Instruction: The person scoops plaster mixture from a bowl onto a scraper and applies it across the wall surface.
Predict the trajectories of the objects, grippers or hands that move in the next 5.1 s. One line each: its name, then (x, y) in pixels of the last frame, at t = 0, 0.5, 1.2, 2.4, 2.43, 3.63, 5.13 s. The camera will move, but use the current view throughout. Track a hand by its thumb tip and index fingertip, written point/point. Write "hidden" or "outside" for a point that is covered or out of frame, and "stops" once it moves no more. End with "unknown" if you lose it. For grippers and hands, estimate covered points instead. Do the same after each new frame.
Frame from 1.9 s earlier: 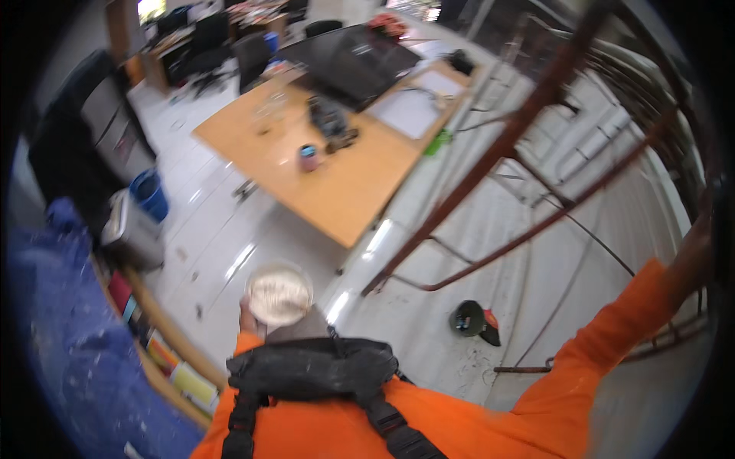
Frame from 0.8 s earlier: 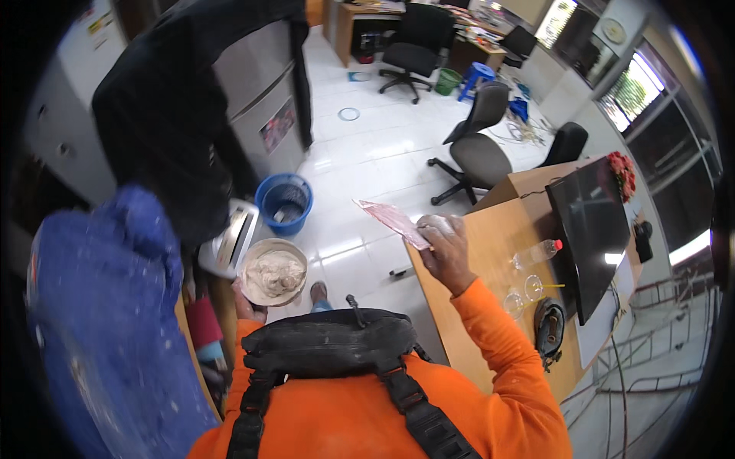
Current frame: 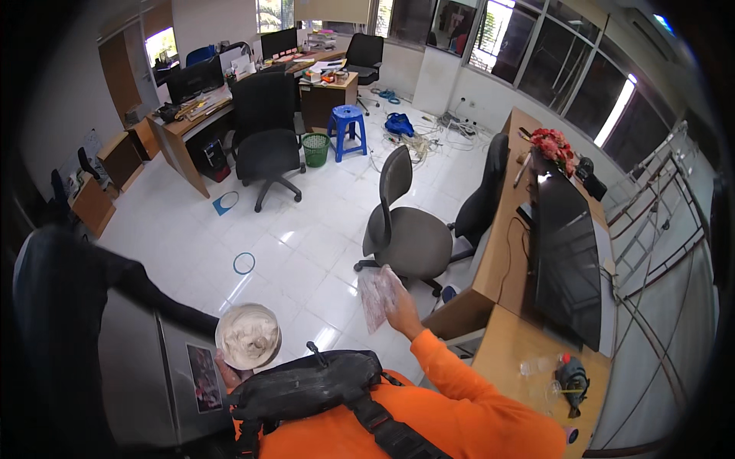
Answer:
round bowl of plaster: (248, 336) (251, 188) (348, 99) (450, 81) (452, 80) (480, 76) (474, 77)
wide pink plastic scraper: (376, 296) (347, 193) (412, 115) (496, 111) (497, 110) (531, 108) (506, 97)
small putty knife with wooden handle: hidden hidden hidden (457, 74) (458, 74) (488, 73) (483, 75)
left hand: (214, 346)/(227, 330) (226, 191)/(237, 190) (332, 94)/(341, 98) (442, 75)/(446, 78) (444, 74)/(448, 77) (475, 71)/(476, 74) (467, 72)/(468, 75)
right hand: (388, 295)/(389, 273) (358, 192)/(356, 188) (420, 117)/(425, 116) (501, 111)/(503, 113) (501, 111)/(503, 112) (534, 107)/(535, 109) (511, 97)/(511, 97)

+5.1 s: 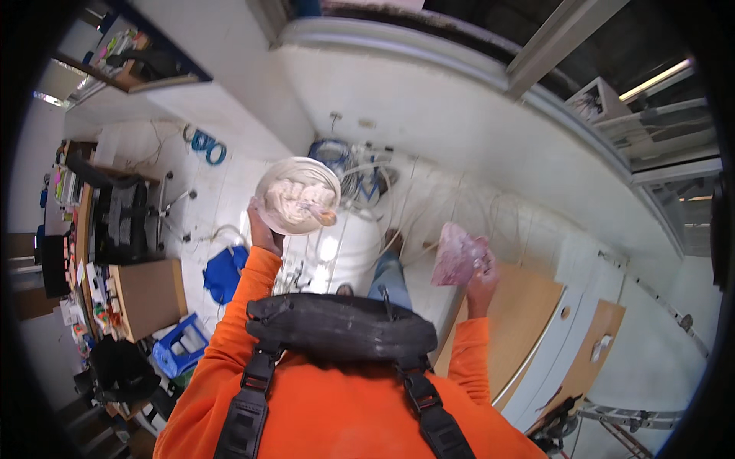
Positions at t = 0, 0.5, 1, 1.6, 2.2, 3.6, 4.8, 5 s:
round bowl of plaster: (297, 195) (423, 41) (434, 43) stops
wide pink plastic scraper: (459, 256) (483, 205) (477, 192) (455, 114) (368, 66) (399, 38) (407, 39) (405, 44)
small putty knife with wooden handle: (320, 213) (454, 39) (466, 47) (469, 46) (455, 44) (464, 28) (456, 35) (455, 36)
left hand: (254, 197)/(275, 186) (391, 49)/(403, 54) (413, 45)/(417, 55) (439, 152)/(440, 147) (385, 64)/(395, 74) (386, 49)/(383, 50) (389, 31)/(402, 31) (388, 41)/(399, 37)
right hand: (481, 261)/(485, 248) (502, 206)/(502, 195) (495, 188)/(491, 182) (480, 128)/(478, 121) (474, 56)/(465, 44) (478, 40)/(468, 36) (471, 65)/(463, 49) (471, 64)/(462, 49)

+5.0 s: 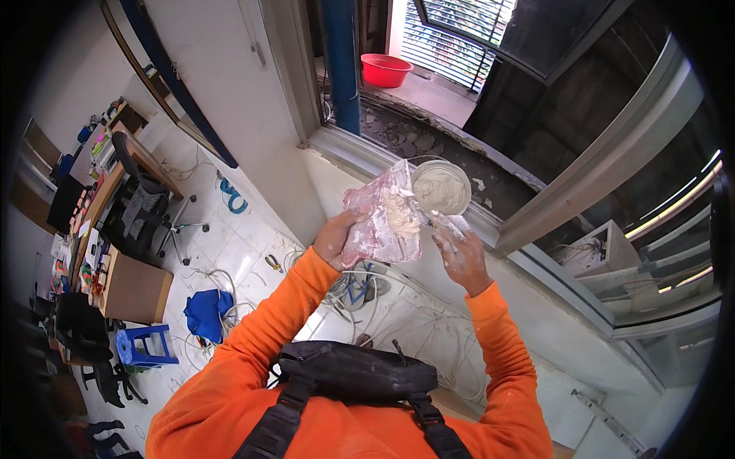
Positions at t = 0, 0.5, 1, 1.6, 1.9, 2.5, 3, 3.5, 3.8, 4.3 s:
wide pink plastic scraper: (382, 216) (390, 215) (403, 207) (414, 200) (401, 185) (402, 235) (389, 212) (392, 228) (431, 248) (495, 361)
small putty knife with wooden handle: (428, 218) (431, 223) (443, 230) (457, 233) (458, 247) (455, 201) (473, 243) (458, 193) stops
left hand: (366, 212)/(382, 204) (370, 216)/(384, 205) (384, 207)/(399, 194) (400, 199)/(418, 183) (386, 190)/(407, 166) (396, 212)/(415, 214) (368, 201)/(395, 194) (372, 219)/(388, 211) (412, 262)/(420, 254) (478, 345)/(472, 340)
right hand: (441, 243)/(436, 227) (440, 251)/(437, 233) (449, 261)/(452, 235) (465, 277)/(470, 248) (480, 287)/(487, 260) (477, 232)/(454, 212) (476, 243)/(464, 237) (468, 203)/(478, 192) (431, 287)/(436, 270) (483, 368)/(488, 366)

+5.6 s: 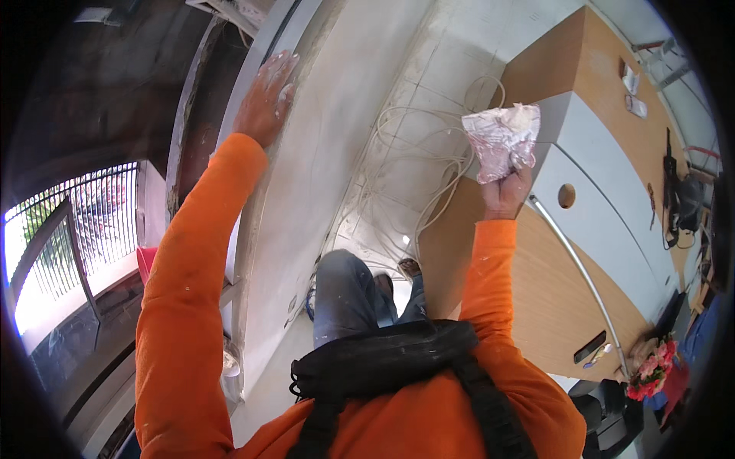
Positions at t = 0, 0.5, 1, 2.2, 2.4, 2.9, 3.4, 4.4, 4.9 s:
wide pink plastic scraper: (502, 140) (538, 160) (526, 120) outside outside outside outside outside outside
left hand: (292, 87)/(297, 57) (292, 99)/(296, 67) (293, 98)/(295, 67) (339, 0)/outside (342, 1)/outside outside outside outside (332, 18)/(307, 3)
right hand: (521, 152)/(516, 130) (546, 178)/(552, 154) (540, 147)/(541, 124) outside outside (405, 2)/outside outside outside outside

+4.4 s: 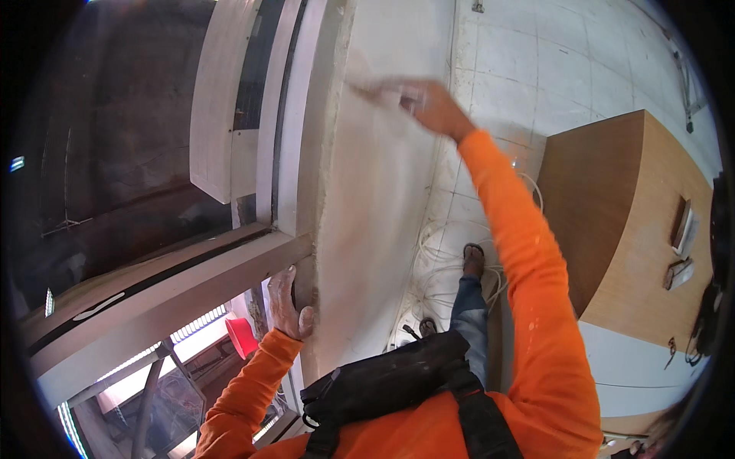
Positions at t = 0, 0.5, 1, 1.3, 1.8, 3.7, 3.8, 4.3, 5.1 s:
wide pink plastic scraper: (377, 92) (399, 136) (383, 175) (400, 125) (356, 210) (370, 164) (348, 220) (365, 336) (373, 256)
left hand: (312, 307)/(292, 269) (314, 305)/(289, 268) (314, 304)/(290, 266) (315, 306)/(290, 268) (313, 305)/(290, 265) (285, 330)/(263, 267) (284, 328)/(263, 266) (285, 372)/(277, 337) (310, 410)/(299, 373)
right hand: (405, 104)/(382, 86) (404, 156)/(389, 136) (394, 183)/(372, 171) (403, 140)/(391, 123) (381, 218)/(360, 209) (382, 170)/(376, 150) (379, 228)/(366, 212) (369, 342)/(360, 333) (388, 273)/(381, 254)

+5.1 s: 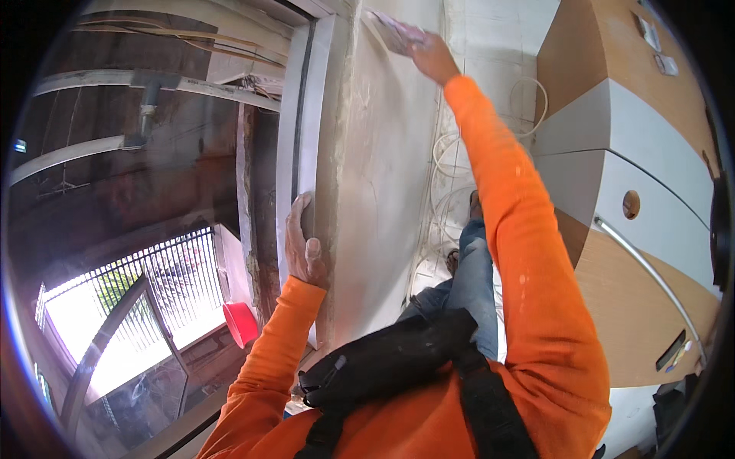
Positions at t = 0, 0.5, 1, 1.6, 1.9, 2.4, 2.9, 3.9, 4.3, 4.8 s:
wide pink plastic scraper: (394, 32) (378, 214) (395, 31) (390, 157) outside (369, 183) (411, 1) (401, 27) (398, 116) (425, 56)
left hand: (315, 243)/(301, 197) (308, 244)/(295, 198) (311, 246)/(293, 212) (308, 247)/(292, 205) (315, 246)/(294, 214) (321, 245)/(298, 213) (326, 241)/(305, 207) (320, 243)/(297, 198) (321, 237)/(300, 193) (316, 235)/(302, 193)
right hand: (410, 48)/(401, 33) (381, 217)/(367, 205) (407, 42)/(399, 33) (405, 169)/(394, 157) (410, 5)/outside (392, 192)/(377, 181) (430, 3)/outside (415, 37)/(415, 28) (402, 125)/(400, 112) (417, 71)/(414, 60)

